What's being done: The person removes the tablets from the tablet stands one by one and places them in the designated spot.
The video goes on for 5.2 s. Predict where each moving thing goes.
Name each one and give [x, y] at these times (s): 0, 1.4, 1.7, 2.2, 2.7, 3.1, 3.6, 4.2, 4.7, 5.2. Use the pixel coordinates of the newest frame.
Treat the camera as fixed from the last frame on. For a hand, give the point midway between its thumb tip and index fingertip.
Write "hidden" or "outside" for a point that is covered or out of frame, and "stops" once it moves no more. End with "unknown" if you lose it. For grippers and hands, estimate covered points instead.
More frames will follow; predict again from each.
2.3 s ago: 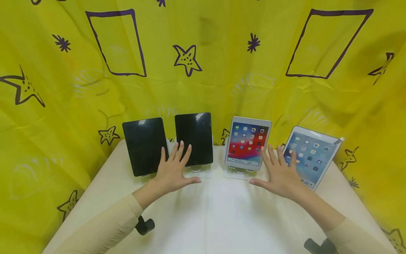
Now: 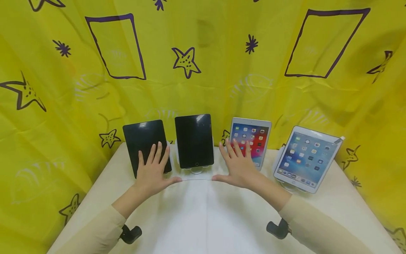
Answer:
left hand: [177, 164] [160, 165] [156, 163] [148, 163] [140, 161] [139, 160] [139, 158] stops
right hand: [219, 161] [199, 159] [196, 159] [190, 159] [180, 160] [174, 156] [168, 154] [166, 151] stops

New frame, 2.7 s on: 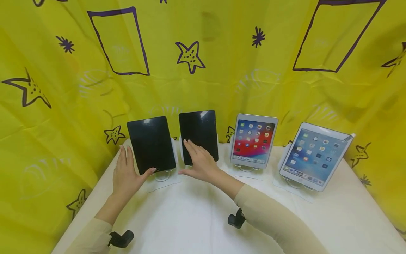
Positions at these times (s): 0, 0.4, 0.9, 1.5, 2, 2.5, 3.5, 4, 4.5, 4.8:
black tablet: [152, 145] [152, 145] [152, 145] [152, 145] [152, 145] [150, 146] [149, 146] [149, 153] [154, 160] [157, 163]
left hand: [144, 158] [143, 157] [143, 155] [144, 152] [142, 151] [141, 152] [138, 153] [137, 158] [141, 165] [144, 168]
right hand: [184, 157] [178, 153] [172, 151] [170, 148] [170, 145] [169, 147] [169, 145] [170, 152] [175, 158] [178, 162]

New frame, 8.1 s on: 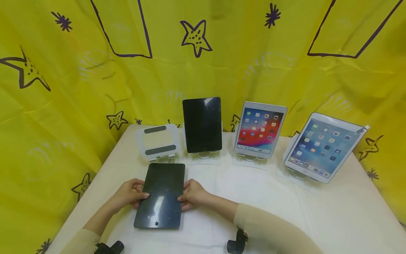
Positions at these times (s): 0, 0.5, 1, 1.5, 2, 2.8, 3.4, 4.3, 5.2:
black tablet: [161, 195] [154, 191] [152, 192] [151, 192] [151, 194] [156, 196] stops
left hand: [150, 191] [143, 188] [141, 188] [139, 187] [140, 187] [150, 177] [164, 165] [179, 143] [186, 126]
right hand: [183, 195] [175, 193] [172, 193] [170, 192] [171, 193] [179, 179] [186, 166] [212, 142] [223, 129]

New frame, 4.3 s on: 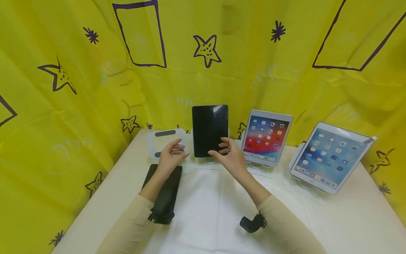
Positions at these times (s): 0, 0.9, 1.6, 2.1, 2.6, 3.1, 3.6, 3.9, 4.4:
black tablet: [211, 131] [211, 131] [211, 131] [211, 131] [211, 131] [211, 133] [212, 140] [212, 145] [211, 156]
left hand: [187, 146] [194, 130] [200, 128] [201, 129] [201, 129] [201, 131] [201, 137] [201, 141] [200, 151]
right hand: [218, 146] [230, 134] [228, 127] [226, 128] [228, 130] [228, 131] [230, 139] [230, 144] [230, 154]

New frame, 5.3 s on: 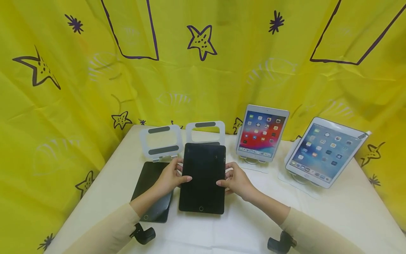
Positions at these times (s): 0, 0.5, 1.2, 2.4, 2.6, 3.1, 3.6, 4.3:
black tablet: [204, 177] [202, 190] [197, 194] stops
left hand: [191, 170] [189, 183] [184, 187] [183, 184] [185, 183] [195, 179] [204, 170] [225, 159]
right hand: [223, 176] [222, 189] [219, 193] [217, 189] [220, 188] [226, 184] [236, 173] [248, 167]

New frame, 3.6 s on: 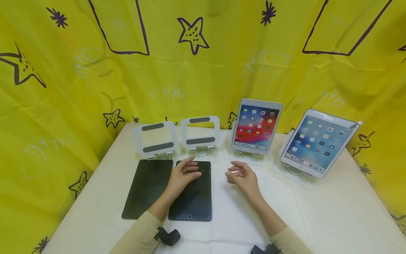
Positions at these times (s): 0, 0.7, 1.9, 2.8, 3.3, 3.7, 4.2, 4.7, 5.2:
white tablet with red and blue screen: [257, 126] [257, 126] [257, 126] [257, 129] [258, 129] [258, 128] [254, 135] [251, 144] [246, 156]
left hand: [200, 166] [221, 155] [240, 132] [243, 127] [244, 125] [244, 125] [241, 131] [238, 141] [234, 152]
right hand: [232, 168] [243, 162] [271, 137] [271, 130] [272, 131] [273, 130] [271, 137] [268, 147] [264, 157]

